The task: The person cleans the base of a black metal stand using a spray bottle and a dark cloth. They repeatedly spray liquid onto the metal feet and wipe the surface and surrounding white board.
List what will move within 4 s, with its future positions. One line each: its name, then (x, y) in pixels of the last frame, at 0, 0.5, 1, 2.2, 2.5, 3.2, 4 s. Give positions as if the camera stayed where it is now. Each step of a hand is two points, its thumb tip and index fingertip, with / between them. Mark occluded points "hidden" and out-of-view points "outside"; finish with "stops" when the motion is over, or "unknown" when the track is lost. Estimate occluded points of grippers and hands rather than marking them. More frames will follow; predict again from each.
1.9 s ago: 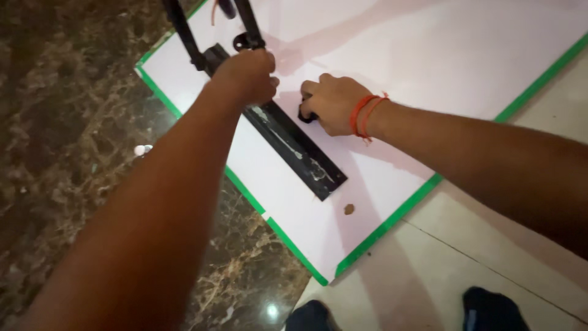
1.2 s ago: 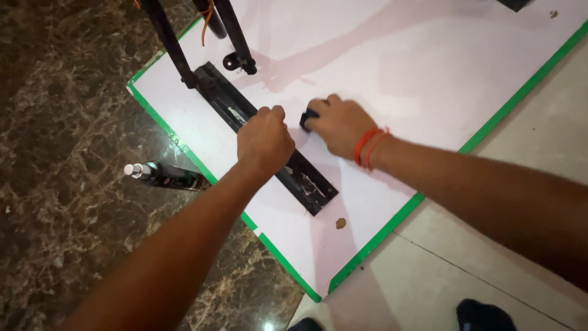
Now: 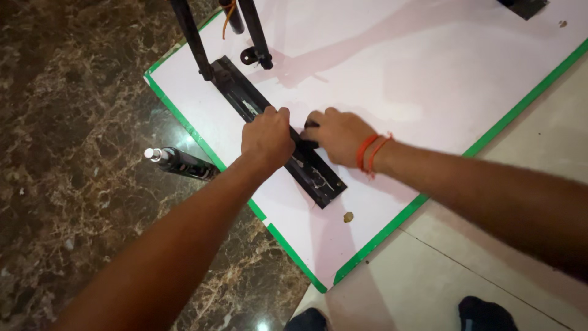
dark cloth: (311, 136) (342, 156) (327, 150) (350, 123) (357, 162) (364, 139) (364, 164)
left hand: (285, 139)/(283, 124) (287, 144)/(281, 125) (284, 143)/(279, 128) (286, 145)/(284, 130) (287, 148)/(284, 131) (288, 148)/(286, 132) (298, 139)/(292, 131)
right hand: (327, 143)/(303, 138) (364, 162)/(336, 168) (344, 155)/(323, 157) (364, 124)/(338, 110) (373, 166)/(349, 162) (383, 148)/(359, 139) (382, 173)/(359, 166)

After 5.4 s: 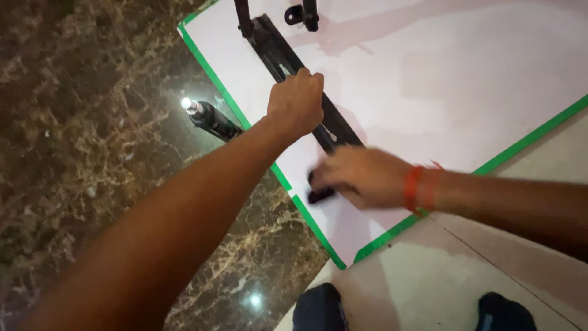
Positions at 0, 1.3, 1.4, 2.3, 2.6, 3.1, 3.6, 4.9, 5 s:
dark cloth: (320, 189) (305, 195) (319, 215) (331, 242) (374, 264) (337, 212) (384, 180) (362, 163) (368, 173)
left hand: (313, 109)/(312, 92) (295, 92)/(290, 74) (295, 91)/(290, 76) (299, 102)/(296, 86) (297, 102)/(296, 86) (302, 106)/(302, 91) (303, 108)/(303, 92) (301, 112)/(300, 96) (301, 110)/(300, 96)
right hand: (342, 187)/(321, 193) (324, 200)/(301, 196) (342, 221)/(316, 216) (355, 244)/(326, 244) (395, 257)/(362, 262) (356, 219)/(332, 215) (397, 194)/(373, 180) (374, 170)/(351, 159) (385, 174)/(356, 166)

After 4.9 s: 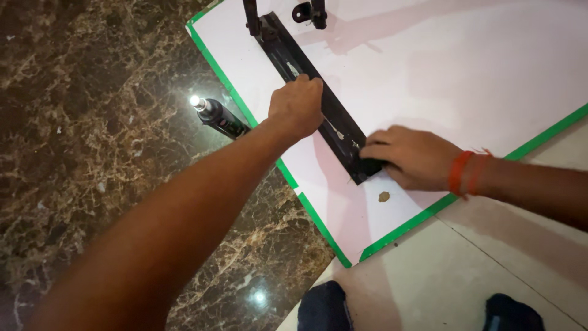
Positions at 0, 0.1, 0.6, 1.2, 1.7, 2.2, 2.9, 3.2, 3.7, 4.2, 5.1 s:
dark cloth: (375, 164) (381, 173) (333, 118) (328, 90) (361, 145) (335, 117) (340, 131) (341, 150) (349, 126) (386, 166) (399, 194)
left hand: (313, 111)/(312, 95) (313, 110)/(312, 95) (307, 108)/(300, 93) (303, 93)/(302, 91) (303, 98)/(303, 95) (300, 93)/(299, 91) (297, 90)/(298, 89) (298, 93)/(299, 90) (297, 96)/(298, 93) (299, 98)/(300, 96) (302, 99)/(302, 96)
right hand: (387, 171)/(363, 159) (399, 175)/(369, 167) (348, 127)/(328, 115) (345, 90)/(323, 78) (377, 143)/(352, 139) (354, 113)/(329, 112) (358, 142)/(332, 135) (362, 157)/(338, 159) (364, 133)/(342, 116) (405, 166)/(376, 163) (428, 198)/(392, 194)

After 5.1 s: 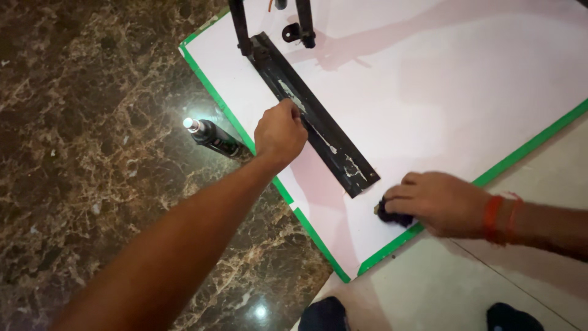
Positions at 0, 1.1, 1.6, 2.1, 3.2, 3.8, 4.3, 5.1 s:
dark cloth: (393, 212) (405, 82) (385, 82) (367, 46) (385, 165) (397, 99) (400, 175) (401, 146)
left hand: (296, 120)/(296, 117) (300, 119)/(301, 116) (303, 105)/(303, 105) (302, 99)/(300, 94) (301, 97)/(299, 83) (323, 106)/(306, 118) (326, 108)/(308, 124) (319, 112)/(307, 121)
right hand: (422, 216)/(386, 212) (415, 91)/(401, 81) (397, 93)/(382, 77) (378, 54)/(366, 37) (407, 170)/(377, 171) (413, 99)/(387, 97) (411, 187)/(389, 176) (417, 148)/(389, 139)

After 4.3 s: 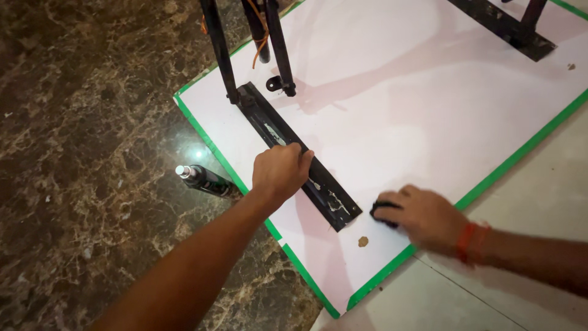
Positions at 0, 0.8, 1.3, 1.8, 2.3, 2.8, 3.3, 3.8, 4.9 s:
dark cloth: (385, 213) (383, 185) (371, 179) (343, 155) (373, 213) (328, 252) (412, 193) (382, 185) (422, 281)
left hand: (311, 152)/(295, 166) (305, 155)/(294, 163) (313, 166)/(303, 159) (309, 171)/(301, 151) (306, 173)/(296, 156) (312, 174)/(302, 156) (309, 177)/(299, 160) (315, 180)/(306, 167) (239, 115)/(228, 98)
right hand: (396, 225)/(374, 214) (399, 187)/(372, 179) (387, 180)/(360, 174) (358, 174)/(336, 164) (383, 229)/(364, 215) (336, 273)/(325, 269) (429, 200)/(404, 193) (406, 186)/(367, 185) (441, 279)/(413, 286)

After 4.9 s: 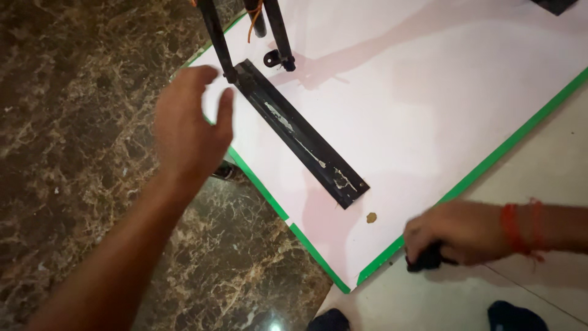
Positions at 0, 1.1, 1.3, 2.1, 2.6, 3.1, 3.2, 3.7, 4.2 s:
dark cloth: (429, 258) (411, 142) (437, 139) (453, 163) (450, 158) (447, 163) (449, 167) (442, 179) (443, 178)
black spray bottle with silver nozzle: (215, 166) (248, 122) (318, 131) (410, 122) (418, 132) hidden hidden hidden hidden
left hand: (231, 95)/(218, 78) (270, 119)/(246, 94) (338, 137)/(316, 89) (405, 107)/(398, 52) (412, 94)/(402, 60) (413, 74)/(420, 41) (403, 67)/(411, 37) (405, 60)/(422, 38) (350, 65)/(362, 42)
right hand: (448, 255)/(419, 263) (405, 143)/(387, 133) (431, 138)/(411, 128) (453, 166)/(426, 157) (447, 162)/(423, 151) (450, 165)/(423, 158) (451, 169)/(424, 162) (447, 179)/(420, 174) (448, 179)/(422, 174)

